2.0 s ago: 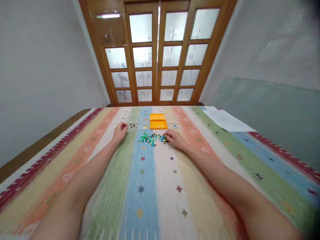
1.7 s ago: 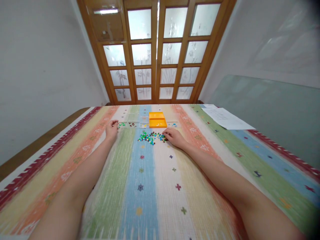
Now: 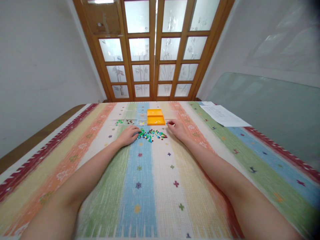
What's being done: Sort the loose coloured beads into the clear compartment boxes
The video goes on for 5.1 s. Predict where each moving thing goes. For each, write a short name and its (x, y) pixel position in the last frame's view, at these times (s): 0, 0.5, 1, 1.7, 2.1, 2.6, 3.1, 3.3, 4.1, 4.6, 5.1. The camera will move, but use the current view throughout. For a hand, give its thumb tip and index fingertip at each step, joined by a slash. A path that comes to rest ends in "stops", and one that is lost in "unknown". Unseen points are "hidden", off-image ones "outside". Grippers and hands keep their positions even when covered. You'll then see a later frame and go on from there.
blue bead: (167, 123) (173, 122) hidden hidden hidden hidden hidden hidden hidden hidden hidden
left hand: (139, 134)/(143, 133) (139, 134)/(143, 132) (139, 134)/(143, 133) (138, 132)/(142, 130) (131, 127)/(134, 122) (135, 130)/(138, 125) (139, 134)/(144, 132) (139, 133)/(143, 132) (137, 131)/(140, 129) (125, 124)/(127, 120) (122, 124)/(122, 119)
right hand: (169, 125)/(168, 125) (175, 122)/(174, 123) (172, 123)/(171, 125) (170, 125)/(169, 126) (170, 125)/(168, 126) stops

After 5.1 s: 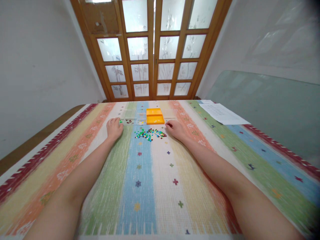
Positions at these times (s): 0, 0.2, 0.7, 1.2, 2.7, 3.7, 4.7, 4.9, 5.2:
left hand: (122, 124)/(121, 119) (122, 124)/(121, 119) (122, 125)/(120, 118) (127, 126)/(126, 118) (150, 142)/(157, 136) (131, 128)/(132, 121) (134, 130)/(136, 125) stops
right hand: (167, 126)/(166, 127) (167, 126)/(166, 128) (161, 132)/(161, 132) (165, 130)/(164, 132) (157, 133)/(154, 133) (162, 130)/(160, 130) stops

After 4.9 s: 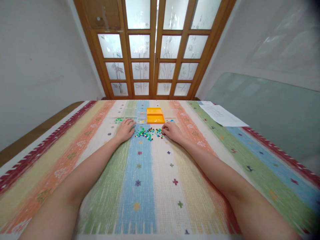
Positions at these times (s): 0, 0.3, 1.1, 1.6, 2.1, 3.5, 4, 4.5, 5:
yellow bead: hidden (162, 128) (147, 118) hidden hidden hidden hidden hidden hidden
right hand: (164, 130)/(164, 131) (164, 130)/(163, 131) (150, 118)/(147, 119) (160, 130)/(157, 131) (160, 130)/(157, 131) (157, 124)/(155, 124) (158, 131)/(156, 132) (158, 132)/(156, 133) (158, 128)/(156, 129)

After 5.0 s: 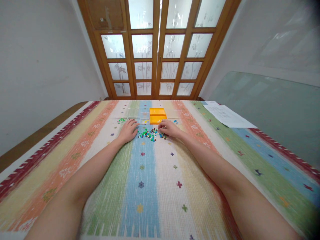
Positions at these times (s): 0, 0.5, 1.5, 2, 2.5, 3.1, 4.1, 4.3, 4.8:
yellow bead: (158, 129) (147, 118) hidden hidden hidden hidden hidden hidden hidden
green bead: hidden hidden (133, 124) (119, 119) (115, 119) hidden hidden hidden hidden
left hand: (137, 130)/(140, 125) (137, 130)/(139, 130) (132, 126)/(134, 125) (119, 120)/(119, 118) (116, 120)/(115, 118) (115, 119)/(113, 118) (139, 133)/(139, 134) stops
right hand: (160, 129)/(159, 130) (148, 117)/(148, 118) (161, 128)/(160, 130) (161, 129)/(160, 130) (161, 129)/(160, 131) (161, 129)/(160, 131) (163, 131)/(160, 132) (162, 133)/(161, 134) (160, 133)/(159, 134)

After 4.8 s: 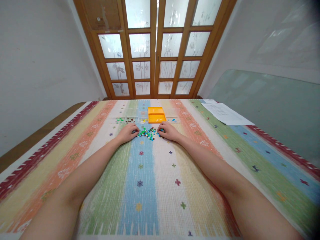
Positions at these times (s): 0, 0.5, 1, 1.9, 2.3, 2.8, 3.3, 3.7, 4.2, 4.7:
blue bead: (158, 133) (158, 132) (167, 119) hidden hidden hidden hidden hidden hidden hidden
blue bead: hidden hidden hidden hidden hidden (151, 137) (162, 123) (173, 116) hidden hidden
right hand: (159, 132)/(158, 133) (159, 132)/(158, 133) (167, 120)/(167, 120) (158, 129)/(157, 130) (153, 141)/(151, 141) (152, 138)/(151, 139) (163, 124)/(162, 124) (174, 116)/(174, 115) (170, 119)/(168, 117) (169, 120)/(167, 118)

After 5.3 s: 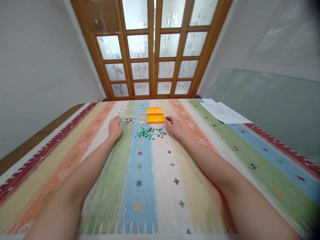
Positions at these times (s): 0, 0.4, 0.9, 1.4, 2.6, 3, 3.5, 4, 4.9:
green bead: hidden hidden hidden (138, 133) (125, 122) (122, 120) (117, 119) hidden hidden
left hand: (121, 123)/(123, 117) (131, 128)/(134, 124) (137, 136)/(139, 135) (138, 133)/(137, 133) (126, 123)/(125, 122) (122, 122)/(121, 120) (117, 120)/(117, 119) (126, 123)/(127, 122) (135, 132)/(137, 133)
right hand: (167, 121)/(165, 119) (167, 121)/(164, 120) (166, 121)/(164, 120) (166, 121)/(163, 120) (166, 122)/(163, 121) (166, 122)/(163, 121) (165, 122)/(163, 121) (166, 122)/(163, 121) (163, 125)/(160, 124)

